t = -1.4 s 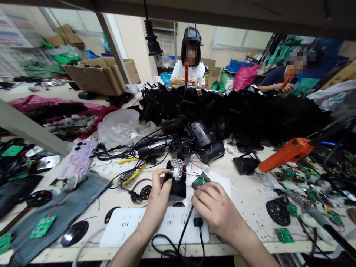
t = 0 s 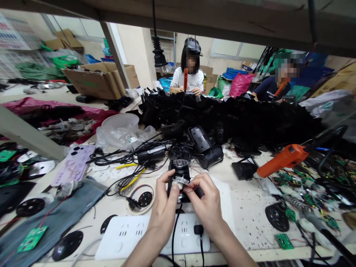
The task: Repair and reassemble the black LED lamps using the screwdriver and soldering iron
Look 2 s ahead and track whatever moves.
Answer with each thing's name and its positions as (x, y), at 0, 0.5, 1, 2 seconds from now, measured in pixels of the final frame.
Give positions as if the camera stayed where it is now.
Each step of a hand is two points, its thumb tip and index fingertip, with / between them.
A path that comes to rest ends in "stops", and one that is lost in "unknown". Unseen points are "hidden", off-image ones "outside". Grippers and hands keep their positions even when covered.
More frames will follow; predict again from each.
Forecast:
black LED lamp with silver motor: (180, 182) (185, 203) (185, 217) (186, 217)
left hand: (174, 182)/(172, 172) (178, 183)/(182, 182) (177, 197)/(182, 194) (180, 197)/(184, 193)
right hand: (190, 184)/(191, 189) (196, 197)/(195, 192) (199, 203)/(198, 201) (198, 204)/(195, 203)

